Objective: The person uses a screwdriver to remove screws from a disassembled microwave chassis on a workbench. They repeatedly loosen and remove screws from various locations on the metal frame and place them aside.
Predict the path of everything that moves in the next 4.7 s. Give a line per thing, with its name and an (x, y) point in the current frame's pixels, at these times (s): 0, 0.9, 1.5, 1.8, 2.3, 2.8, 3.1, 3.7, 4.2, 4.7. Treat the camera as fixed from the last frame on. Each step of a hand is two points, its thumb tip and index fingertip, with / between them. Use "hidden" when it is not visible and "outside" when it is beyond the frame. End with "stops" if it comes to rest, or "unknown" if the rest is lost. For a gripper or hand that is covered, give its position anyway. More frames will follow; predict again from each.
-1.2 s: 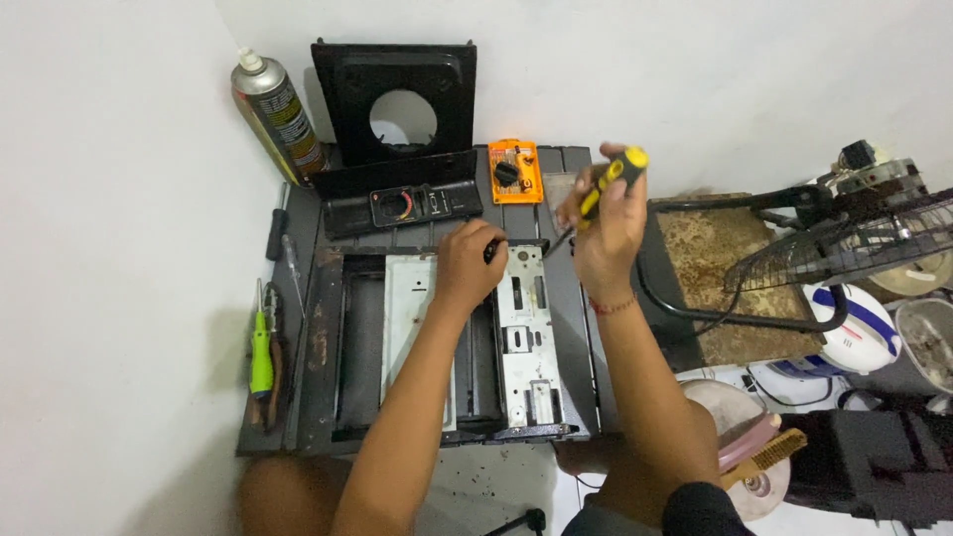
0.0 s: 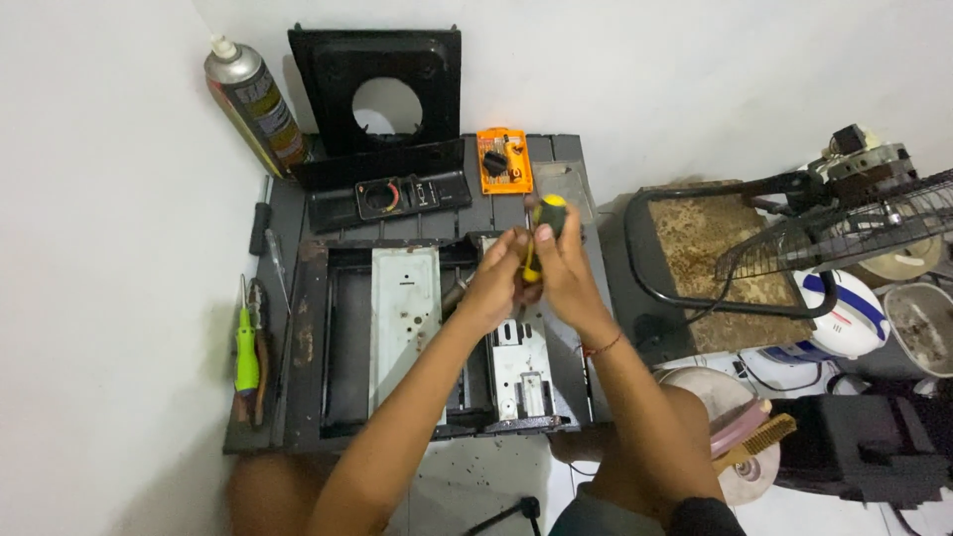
yellow and black screwdriver: (539, 247) (528, 267) (490, 248) (494, 250) (524, 231) (587, 181) (588, 180) (587, 180) (578, 184) (555, 171)
left hand: (524, 236)/(533, 245) (528, 241)/(531, 264) (494, 221)/(517, 238) (507, 231)/(520, 239) (534, 251)/(534, 248) (530, 249)/(512, 222) stops
right hand: (539, 224)/(533, 207) (532, 260)/(533, 248) (573, 211)/(571, 205) (564, 214)/(562, 211) (521, 231)/(528, 205) (593, 172)/(630, 130) (592, 170)/(626, 130) (590, 171)/(624, 131) (582, 176)/(597, 147) (604, 139)/(554, 136)

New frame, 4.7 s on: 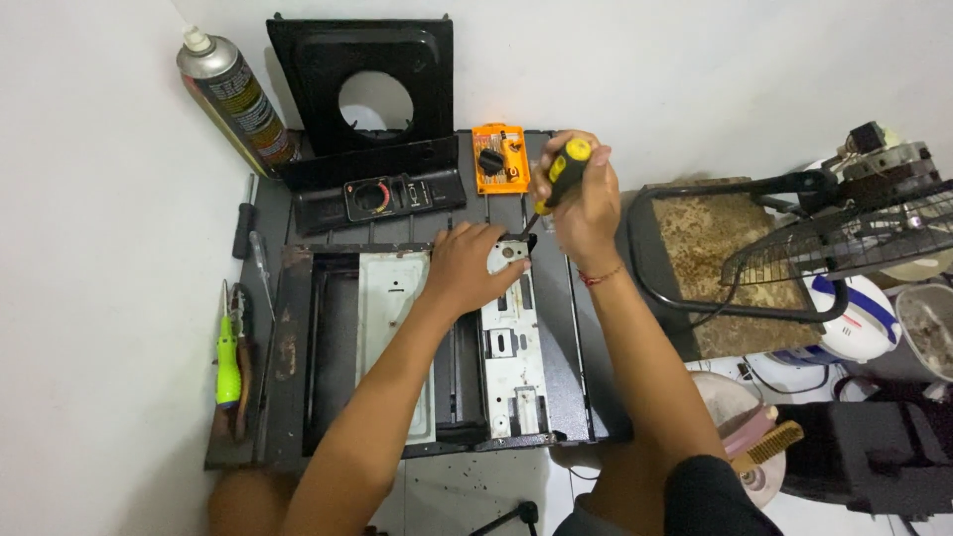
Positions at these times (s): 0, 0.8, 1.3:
right hand: (609, 151)/(555, 146) (587, 141)/(564, 131) (594, 142)/(580, 131)

